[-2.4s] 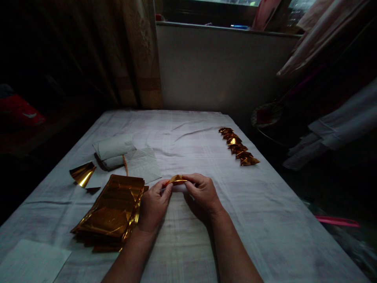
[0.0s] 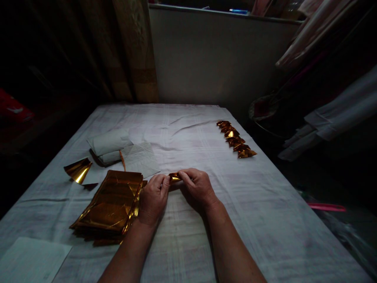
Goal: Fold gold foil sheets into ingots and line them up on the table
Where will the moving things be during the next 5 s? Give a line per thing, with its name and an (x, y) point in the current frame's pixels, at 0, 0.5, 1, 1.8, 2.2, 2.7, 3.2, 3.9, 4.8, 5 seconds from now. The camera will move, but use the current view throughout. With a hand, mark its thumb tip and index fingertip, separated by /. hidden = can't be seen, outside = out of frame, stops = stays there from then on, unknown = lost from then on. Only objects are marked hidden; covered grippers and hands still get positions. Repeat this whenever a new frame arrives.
folded gold foil ingot: (174, 178) (171, 178) (175, 177) (172, 176) (170, 177) (171, 177) (176, 175) (206, 158) (249, 161) (250, 161)
right hand: (181, 173)/(176, 175) (178, 174)/(173, 179) (180, 170)/(178, 178) (177, 172)/(175, 180) (176, 174)/(173, 182) (176, 173)/(175, 182) (183, 172)/(182, 177) (217, 160)/(214, 160) (260, 162)/(258, 159) (260, 163)/(260, 159)

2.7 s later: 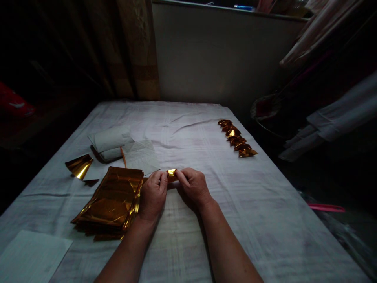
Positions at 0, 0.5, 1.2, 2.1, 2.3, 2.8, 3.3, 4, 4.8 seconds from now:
folded gold foil ingot: (171, 175) (176, 173) (207, 157) (250, 160) (251, 161) stops
left hand: (165, 173)/(167, 181) (167, 173)/(169, 179) (167, 174)/(168, 179) (167, 175)/(168, 179) (168, 176)/(168, 179) (167, 176)/(168, 180) (165, 182)/(166, 177) (136, 188)/(133, 174) (124, 185)/(127, 177)
right hand: (177, 172)/(176, 181) (184, 170)/(182, 176) (218, 159)/(215, 159) (261, 161)/(259, 159) (260, 163)/(260, 159) (250, 167)/(250, 161) (233, 171)/(229, 168) stops

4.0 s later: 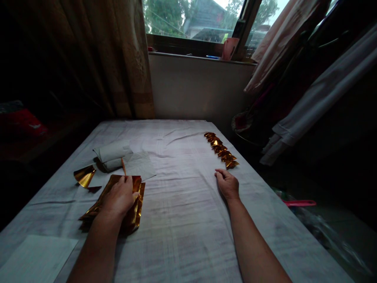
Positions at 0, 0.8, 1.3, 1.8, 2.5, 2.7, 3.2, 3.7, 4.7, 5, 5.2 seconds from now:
gold foil sheet with white back: (114, 200) (116, 202) (118, 197) (108, 176) (170, 183) (177, 186) (178, 192) (177, 193) (173, 187) (176, 195) (179, 202)
left hand: (135, 192)/(132, 180) (125, 187)/(128, 182) (120, 181)/(122, 175) (108, 172)/(107, 163) (164, 171)/(158, 158) (170, 173)/(163, 162) (166, 182)/(161, 169) (181, 215)/(180, 195) (175, 200)/(175, 196) (172, 197)/(173, 200) (172, 196)/(174, 196)
right hand: (217, 172)/(214, 171) (217, 173)/(214, 171) (217, 173)/(214, 171) (217, 173)/(214, 171) (212, 174)/(208, 172) (204, 174)/(197, 173) (191, 184)/(190, 172) (194, 186)/(191, 177) (186, 196)/(183, 198) (188, 198)/(185, 198) (189, 196)/(186, 198)

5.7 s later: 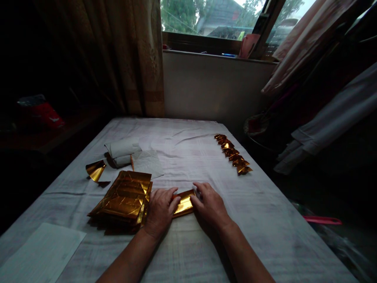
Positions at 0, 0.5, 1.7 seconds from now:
right hand: (195, 196)/(193, 184) (191, 197)/(190, 191) (191, 197)/(188, 192)

